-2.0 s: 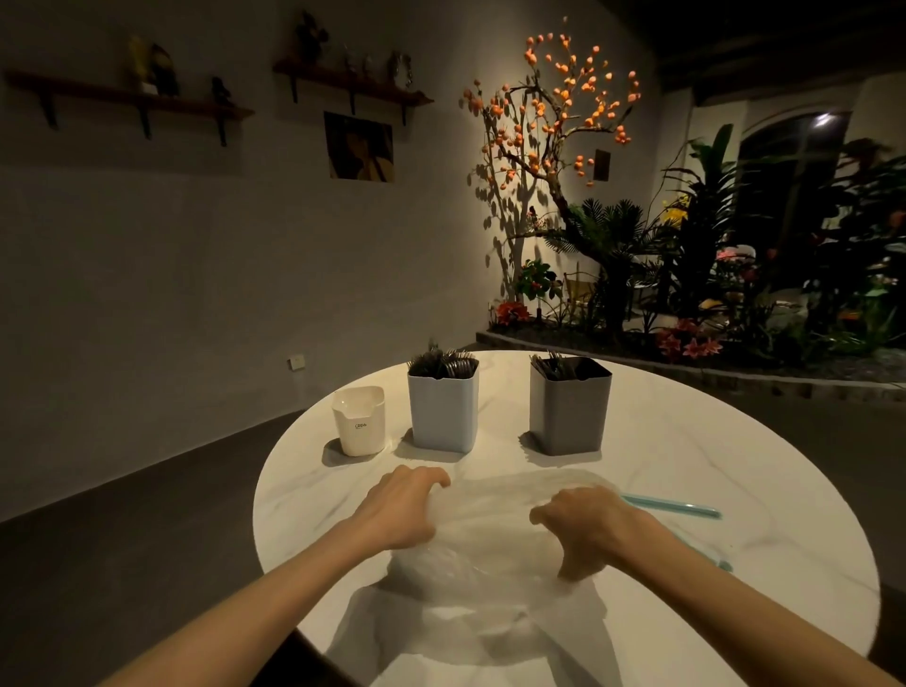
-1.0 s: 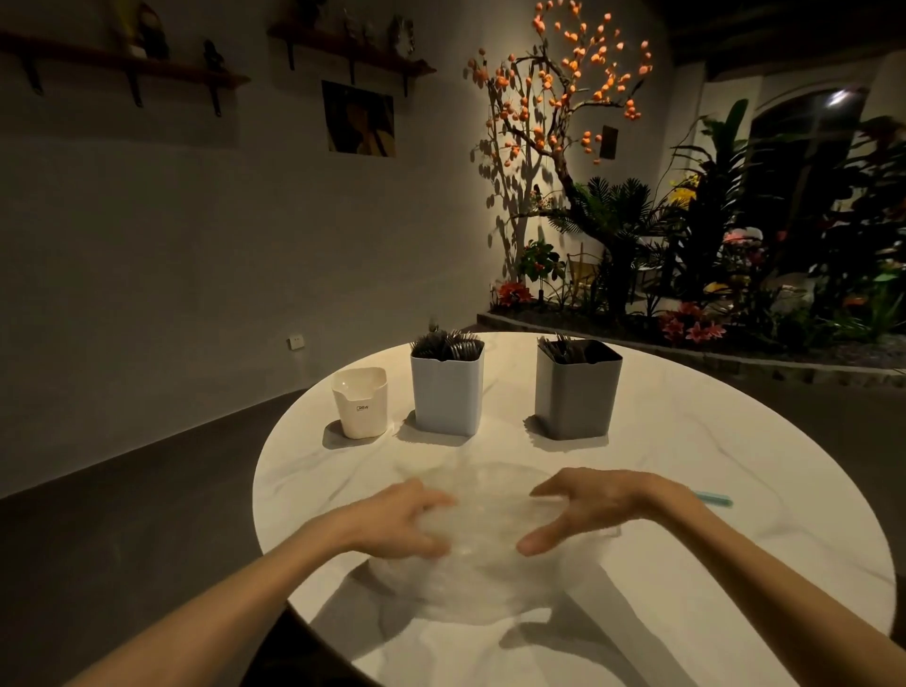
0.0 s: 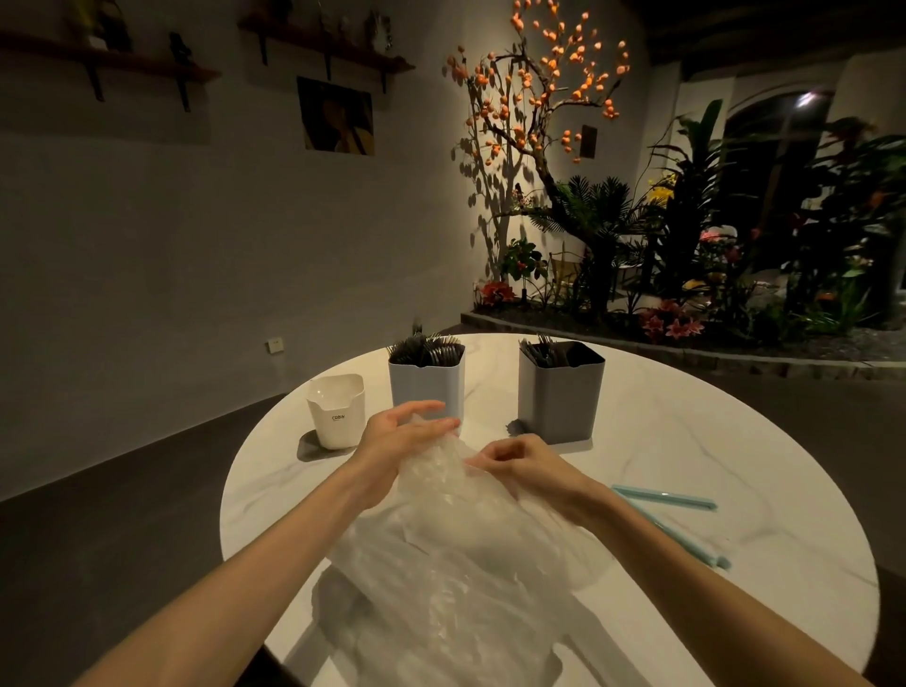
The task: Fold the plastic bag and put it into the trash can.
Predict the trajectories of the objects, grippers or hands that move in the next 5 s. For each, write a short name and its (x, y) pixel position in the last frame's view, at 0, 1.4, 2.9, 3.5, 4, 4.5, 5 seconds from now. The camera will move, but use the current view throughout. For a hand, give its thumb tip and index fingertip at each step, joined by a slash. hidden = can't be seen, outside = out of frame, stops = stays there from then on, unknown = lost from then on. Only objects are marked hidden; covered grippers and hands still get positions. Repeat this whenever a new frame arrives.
translucent plastic bag: (456, 559) (462, 547) (477, 529) (521, 454) (496, 445) (492, 500) (489, 498)
left hand: (459, 423)/(444, 406) (434, 437)/(415, 450) (492, 440)/(473, 372) (430, 335)/(454, 364) (422, 406)/(433, 419) (405, 464)/(426, 441) (376, 403)/(406, 420)
right hand: (467, 460)/(469, 478) (543, 446)/(530, 459) (553, 426)/(555, 429) (574, 387)/(568, 395) (578, 422)/(561, 438) (587, 449)/(572, 439) (631, 413)/(604, 432)

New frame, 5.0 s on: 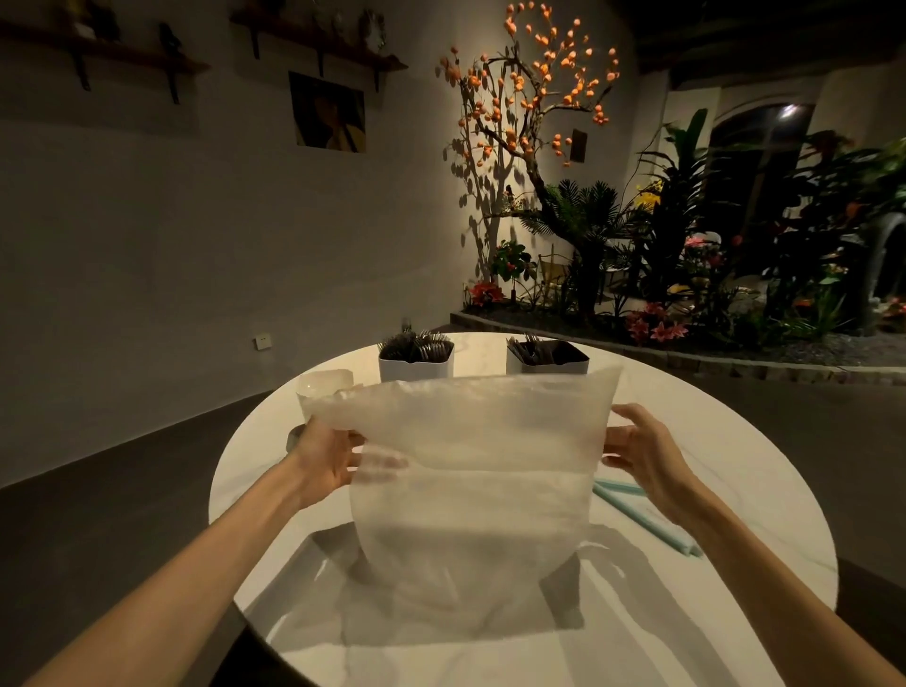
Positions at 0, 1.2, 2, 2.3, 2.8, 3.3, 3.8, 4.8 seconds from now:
translucent plastic bag: (474, 489) (469, 419) (507, 484) (529, 507) (506, 513) (555, 507) (670, 526) outside
teal bag sealing clip: (641, 511) (641, 511) (641, 511) (641, 511) (641, 511) (654, 458) (704, 493) outside
left hand: (366, 396)/(395, 413) (366, 338)/(397, 373) (432, 436)/(450, 458) (476, 510)/(479, 509) (441, 502)/(449, 493) (518, 450)/(527, 448) (661, 440)/(680, 465) outside
right hand: (611, 408)/(586, 426) (492, 415)/(483, 404) (600, 413)/(569, 456) (577, 407)/(557, 412) (577, 436)/(569, 445) (643, 469)/(646, 468) (664, 496)/(674, 495) outside

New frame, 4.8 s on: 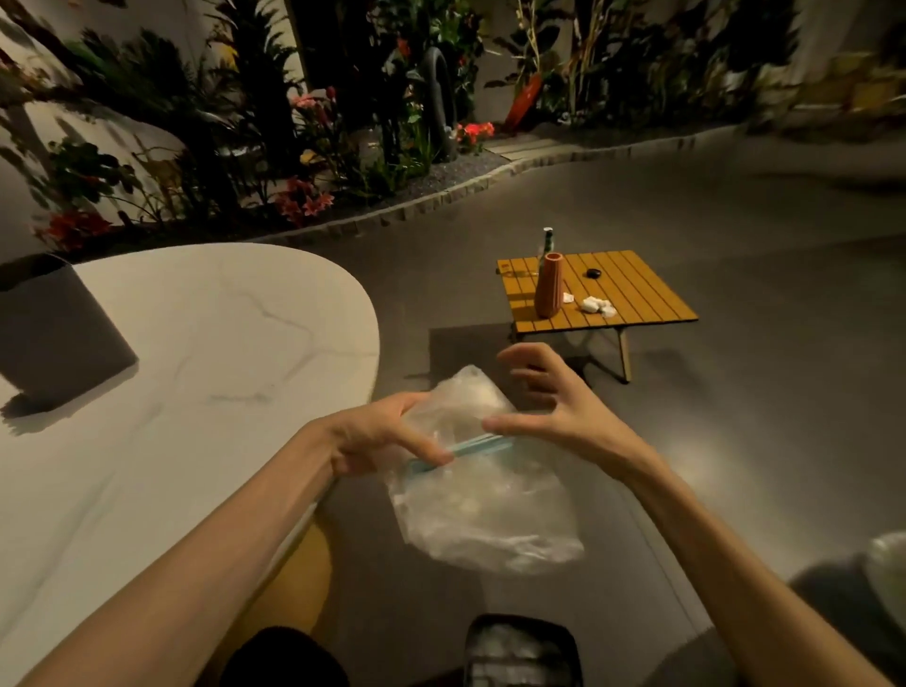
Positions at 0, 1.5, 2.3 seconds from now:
translucent plastic bag: (481, 489) (527, 659) (531, 683)
teal bag sealing clip: (464, 450) (523, 686) hidden
left hand: (450, 463)/(479, 428) (516, 673)/(497, 645) outside/(526, 686)
right hand: (484, 430)/(490, 366) (546, 672)/(547, 658) outside/(536, 666)

